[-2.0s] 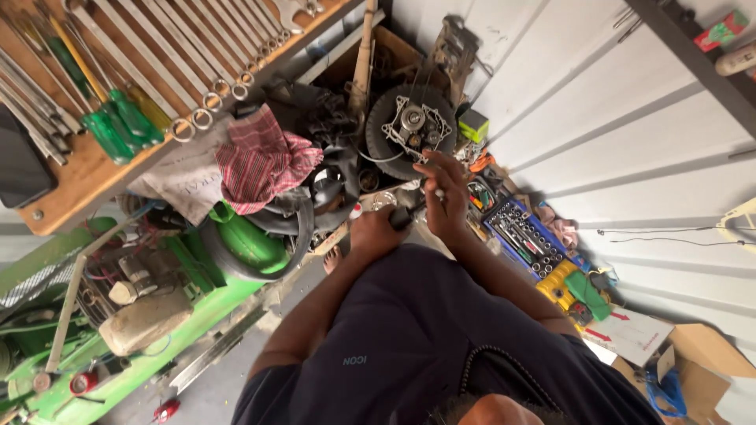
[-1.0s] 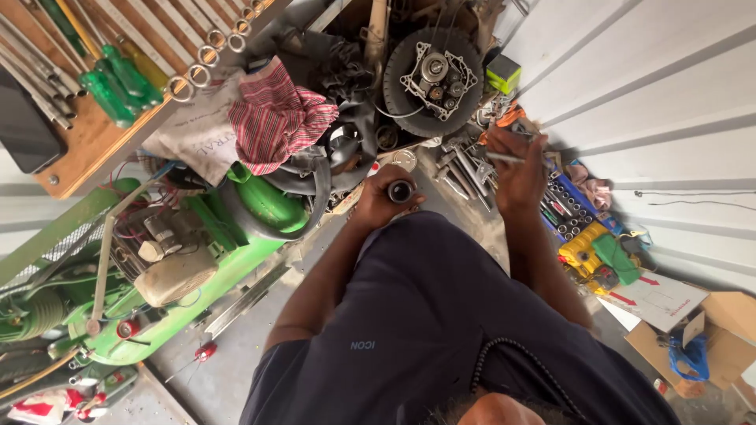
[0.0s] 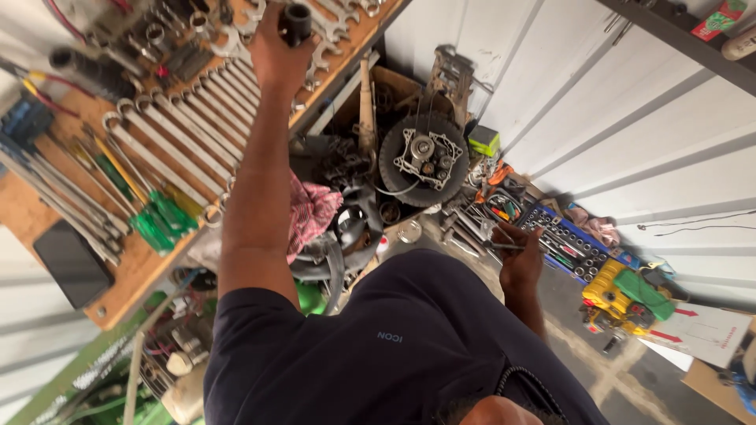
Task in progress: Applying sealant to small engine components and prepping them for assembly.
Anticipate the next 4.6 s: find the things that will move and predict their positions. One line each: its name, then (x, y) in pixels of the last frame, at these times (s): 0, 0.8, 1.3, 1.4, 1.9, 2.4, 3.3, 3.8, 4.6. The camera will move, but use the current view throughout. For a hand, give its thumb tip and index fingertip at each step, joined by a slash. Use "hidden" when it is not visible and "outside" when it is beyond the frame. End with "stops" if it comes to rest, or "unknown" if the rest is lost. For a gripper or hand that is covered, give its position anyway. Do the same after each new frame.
dark metal tube socket: (295, 24) (356, 42) stops
slim steel shaft: (508, 246) (500, 221) (479, 226) (472, 224) (481, 226) (476, 235) (463, 217) (467, 233) (499, 230)
flat dark metal blade: hidden (374, 82) (420, 125) (428, 133) (468, 171) (474, 176) (484, 185) (502, 208) (469, 205)
left hand: (314, 36)/(285, 3) (374, 91)/(360, 80) (469, 235)/(450, 226) (465, 234)/(449, 230) (453, 197)/(447, 226) (454, 210)/(442, 236) (472, 206)/(473, 210) (471, 217)/(477, 224) (481, 236)/(483, 216)
right hand: (543, 229)/(504, 226) (540, 214)/(503, 206) (513, 204)/(472, 204) (507, 200)/(475, 200) (506, 227)/(510, 217) (472, 226)/(474, 208) (474, 233)/(482, 219) (481, 238)/(487, 234) (514, 238)/(509, 227)

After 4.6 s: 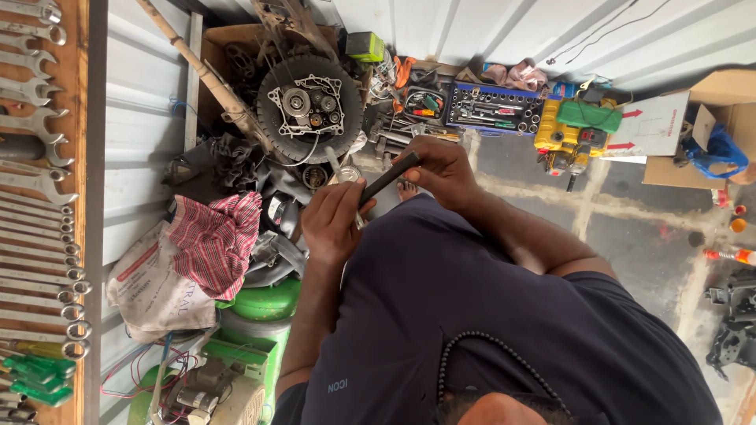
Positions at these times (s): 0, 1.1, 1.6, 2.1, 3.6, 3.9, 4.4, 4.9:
slim steel shaft: (389, 177) (313, 219) (338, 186) hidden (337, 192) stops
flat dark metal blade: (340, 177) (322, 184) (356, 157) (351, 164) (342, 159) (333, 146) (344, 147) (342, 149)
small squeeze bottle with red cap: hidden hidden hidden hidden (406, 144) (400, 152) (388, 165) (390, 164)
left hand: (375, 196)/(360, 179) (303, 206)/(300, 195) (334, 175)/(329, 162) (333, 175)/(332, 182) (327, 184)/(320, 168) (319, 180)/(315, 161) (326, 182)/(325, 162) (325, 181)/(324, 163)
right hand: (409, 174)/(400, 164) outside unknown

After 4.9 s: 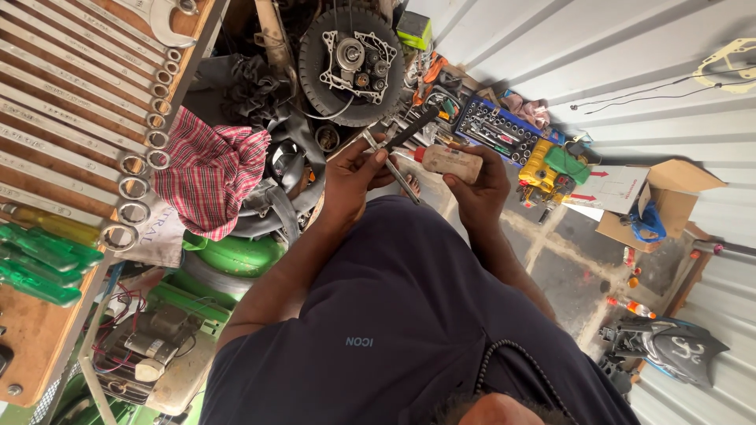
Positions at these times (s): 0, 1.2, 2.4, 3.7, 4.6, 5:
small squeeze bottle with red cap: (450, 163) (449, 166) (448, 167) (470, 152) (455, 165) (442, 174)
right hand: (444, 177)/(467, 150) (443, 179)/(468, 155) (444, 176)/(471, 154) (460, 164)/(488, 147) (450, 175)/(477, 155) (438, 183)/(464, 160)

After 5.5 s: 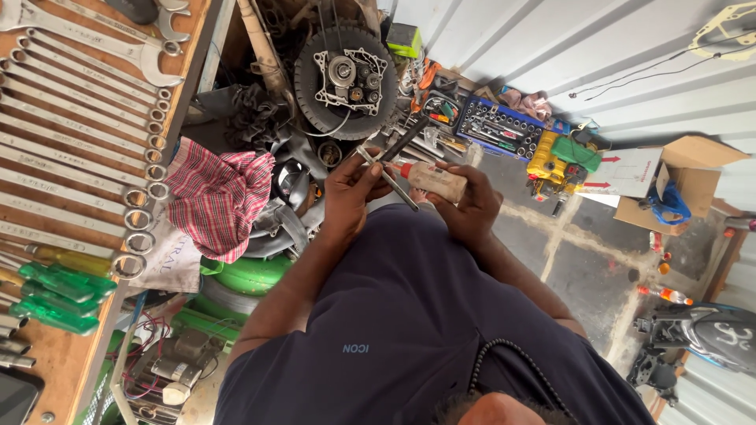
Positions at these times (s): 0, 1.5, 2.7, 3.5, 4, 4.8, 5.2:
slim steel shaft: (389, 178) (386, 184) (386, 188) stops
flat dark metal blade: (403, 141) (399, 144) (400, 149) (397, 150) (396, 153) stops
small squeeze bottle with red cap: (435, 181) (456, 171) (439, 182) (451, 175) (459, 169) (465, 165) (469, 166)
left hand: (376, 168)/(379, 151) (368, 165)/(373, 158) (369, 171)/(374, 163) stops
right hand: (433, 192)/(455, 165) (444, 183)/(472, 163) (434, 193)/(457, 172) (445, 182)/(474, 162) (451, 178)/(480, 160) (454, 175)/(483, 157) (457, 176)/(484, 160)

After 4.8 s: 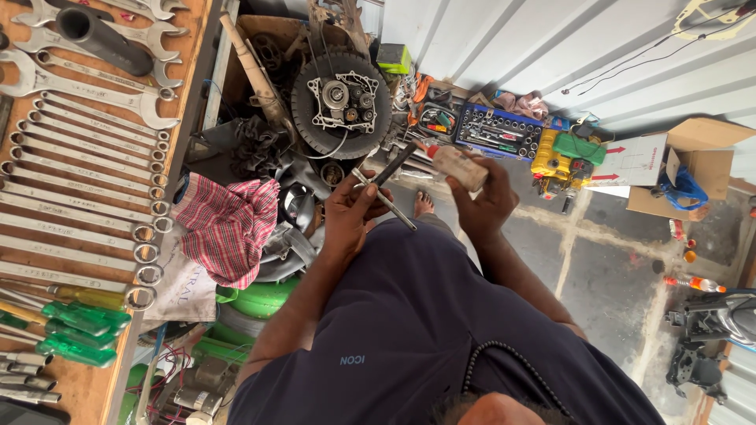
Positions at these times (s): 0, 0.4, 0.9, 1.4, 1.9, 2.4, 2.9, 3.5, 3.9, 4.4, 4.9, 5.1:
small squeeze bottle with red cap: (458, 168) (461, 168) (459, 170) (448, 178) (452, 183) (440, 188) (431, 194) (435, 192) (436, 194) (437, 196) (448, 190) (460, 181)
right hand: (448, 178)/(475, 158) (451, 179)/(476, 161) (450, 180)/(477, 161) (445, 185)/(471, 165) (446, 191)/(471, 171) (432, 200)/(456, 177) (423, 206)/(447, 182) (428, 202)/(451, 180) (429, 204)/(454, 182) (427, 205)/(453, 184) (437, 199)/(463, 181) (448, 190)/(478, 173)

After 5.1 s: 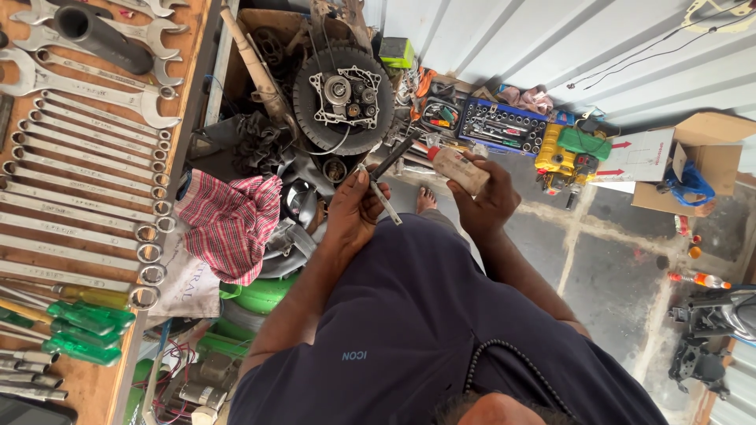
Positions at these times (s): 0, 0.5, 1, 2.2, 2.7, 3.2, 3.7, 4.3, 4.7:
small squeeze bottle with red cap: (459, 170) (463, 168) (442, 184) (444, 182) (440, 184) (461, 171) (452, 184) (483, 162) (484, 175)
left hand: (359, 174)/(373, 168) (359, 174)/(374, 168) (358, 174)/(374, 168) (357, 174)/(371, 170) (357, 172)/(371, 170) (358, 171)/(370, 169) (362, 170)/(373, 172) (372, 169)/(376, 153) (360, 178)/(368, 163)
right hand: (448, 180)/(477, 161) (450, 179)/(479, 161) (430, 196)/(456, 174) (432, 193)/(459, 172) (428, 196)/(454, 175) (446, 183)/(477, 164) (443, 191)/(471, 173) (479, 172)/(506, 156) (484, 181)/(504, 164)

